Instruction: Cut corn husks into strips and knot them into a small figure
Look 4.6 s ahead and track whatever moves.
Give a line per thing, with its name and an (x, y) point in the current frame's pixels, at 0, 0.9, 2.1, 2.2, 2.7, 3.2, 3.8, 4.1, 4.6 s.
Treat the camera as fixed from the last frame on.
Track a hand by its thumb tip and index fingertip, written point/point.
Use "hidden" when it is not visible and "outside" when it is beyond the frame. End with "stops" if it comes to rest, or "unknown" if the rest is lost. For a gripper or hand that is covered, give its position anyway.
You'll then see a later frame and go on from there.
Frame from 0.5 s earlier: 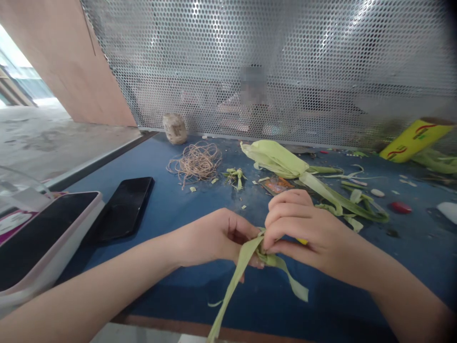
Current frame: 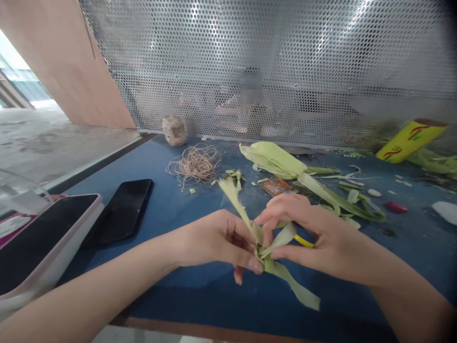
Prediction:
knotted green corn husk strips: (261, 252) (263, 245) (260, 238) (258, 237) (263, 232) (264, 226) (286, 188) (266, 207) (267, 198)
left hand: (264, 274)/(270, 270) (266, 266)/(270, 263) (265, 263)/(261, 267) (264, 264)/(262, 264) (266, 250)/(257, 215) (263, 255)/(253, 203) (260, 253)/(253, 198) (257, 215)/(258, 205) (236, 180)/(239, 192)
right hand: (270, 251)/(260, 235) (259, 269)/(254, 237) (263, 274)/(237, 202) (263, 271)/(238, 218) (258, 256)/(259, 235) (263, 248)/(257, 229) (281, 196)/(284, 188) (263, 218)/(259, 208) (259, 208)/(257, 206)

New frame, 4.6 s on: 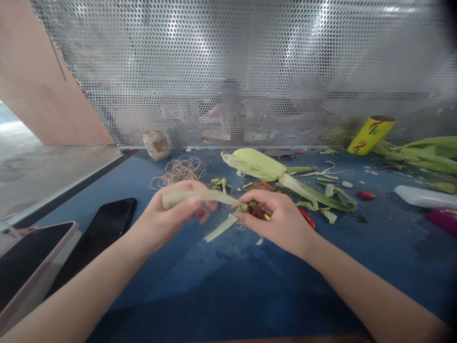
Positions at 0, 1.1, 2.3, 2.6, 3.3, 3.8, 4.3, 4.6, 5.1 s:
knotted green corn husk strips: (241, 207) (222, 217) (234, 215) (230, 219) (221, 206) (219, 211) (217, 217) (209, 211) (226, 218)
left hand: (205, 196)/(214, 205) (221, 206)/(218, 221) (228, 209)/(226, 200) (241, 237)/(241, 203) (229, 208)/(223, 206) (225, 215)/(222, 220) (228, 222)/(216, 218) (218, 208)/(206, 211) (227, 210)/(220, 215)
right hand: (237, 217)/(236, 215) (239, 217)/(245, 224) (232, 222)/(239, 223) (237, 213)/(241, 202) (236, 219)/(237, 210) (229, 235)/(237, 247) (236, 240)/(254, 248) (236, 230)/(257, 241) (235, 217)/(231, 219)

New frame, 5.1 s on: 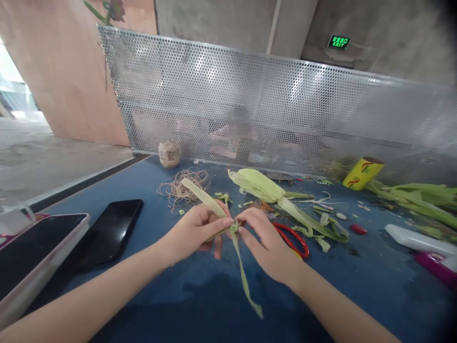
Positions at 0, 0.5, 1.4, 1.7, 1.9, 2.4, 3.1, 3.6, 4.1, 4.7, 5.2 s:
knotted green corn husk strips: (233, 227) (233, 227) (238, 235) (249, 215) (245, 222) (247, 223) (246, 227) (242, 228) (240, 229) (233, 227) (230, 228)
left hand: (237, 219)/(229, 223) (232, 219)/(224, 227) (236, 222)/(223, 231) (238, 232)/(220, 241) (249, 250)/(238, 257) (247, 249)/(238, 266) (239, 234)/(237, 245) (237, 219)/(245, 217) (239, 229)/(237, 245) (233, 217)/(239, 220) (233, 217)/(228, 238)
right hand: (240, 227)/(236, 230) (235, 254)/(221, 245) (236, 238)/(239, 242) (245, 218)/(248, 216) (237, 226)/(244, 221) (241, 226)/(248, 219) (239, 227)/(244, 223) (248, 213)/(240, 226) (242, 223)/(240, 244) (237, 242)/(229, 244) (233, 250)/(223, 249)

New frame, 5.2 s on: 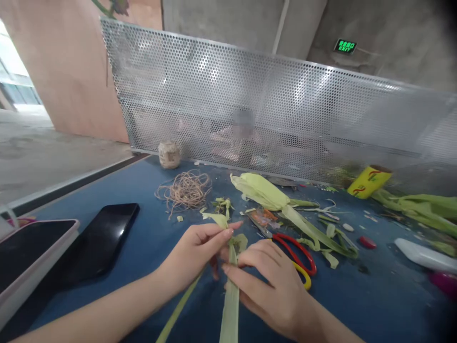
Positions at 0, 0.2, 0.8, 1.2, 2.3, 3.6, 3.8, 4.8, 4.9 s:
knotted green corn husk strips: (233, 246) (231, 248) (233, 243) (234, 241) (235, 227) (240, 243) (235, 241) (240, 259) (240, 263)
left hand: (237, 233)/(231, 258) (241, 241)/(239, 252) (239, 248)/(242, 250) unknown
right hand: (236, 274)/(224, 272) (231, 280)/(218, 273) (238, 265)/(228, 261) (243, 262)/(232, 261) (244, 225)/(241, 226) (246, 243)/(251, 249) (254, 241)/(252, 243) (250, 261)/(247, 264) (250, 266)/(248, 272)

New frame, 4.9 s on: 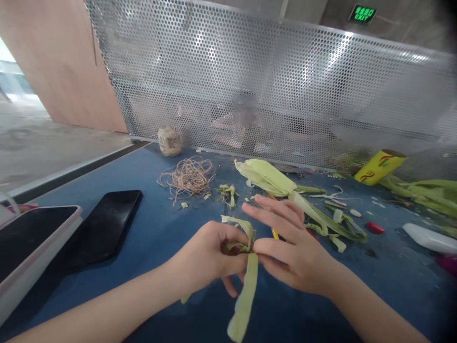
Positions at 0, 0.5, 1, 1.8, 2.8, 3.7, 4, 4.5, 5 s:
knotted green corn husk strips: (249, 247) (253, 241) (248, 239) (253, 241) (254, 254) (255, 253) (258, 256) (258, 260) (252, 259)
left hand: (257, 263)/(257, 264) (252, 252)/(259, 244) (253, 254)/(261, 249) (261, 262)/(262, 254) (257, 267)/(257, 263) (276, 276)/(266, 282) (270, 269)/(266, 285) (268, 258)/(269, 281) (264, 279)/(265, 278)
right hand: (260, 250)/(258, 256) (261, 241)/(262, 246) (257, 237)/(256, 232) (252, 246)/(264, 237) (261, 248)/(255, 253) (257, 255)/(267, 257) (263, 250)/(266, 252) (266, 239)/(257, 239) (246, 247)/(239, 259)

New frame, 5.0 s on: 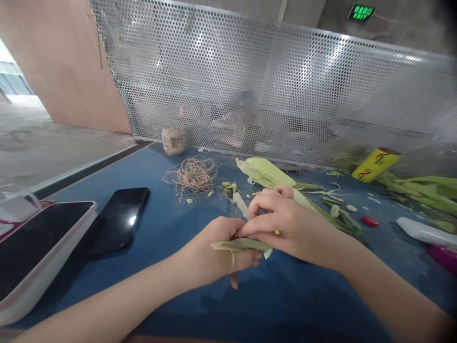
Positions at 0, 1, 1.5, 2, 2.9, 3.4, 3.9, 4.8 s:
knotted green corn husk strips: (254, 244) (264, 243) (269, 239) (263, 246) (258, 245) stops
left hand: (265, 261)/(266, 261) (271, 261)/(270, 265) (276, 248)/(274, 260) (265, 236)/(266, 264) (260, 232)/(263, 262) (259, 231)/(257, 263) (260, 236)/(256, 269) (260, 235)/(261, 265)
right hand: (249, 233)/(242, 244) (273, 226)/(268, 197) (265, 224)/(254, 224) (312, 246)/(252, 215) (266, 243)/(259, 246) (264, 250)/(262, 258) (261, 256)/(263, 269) (272, 257)/(255, 265)

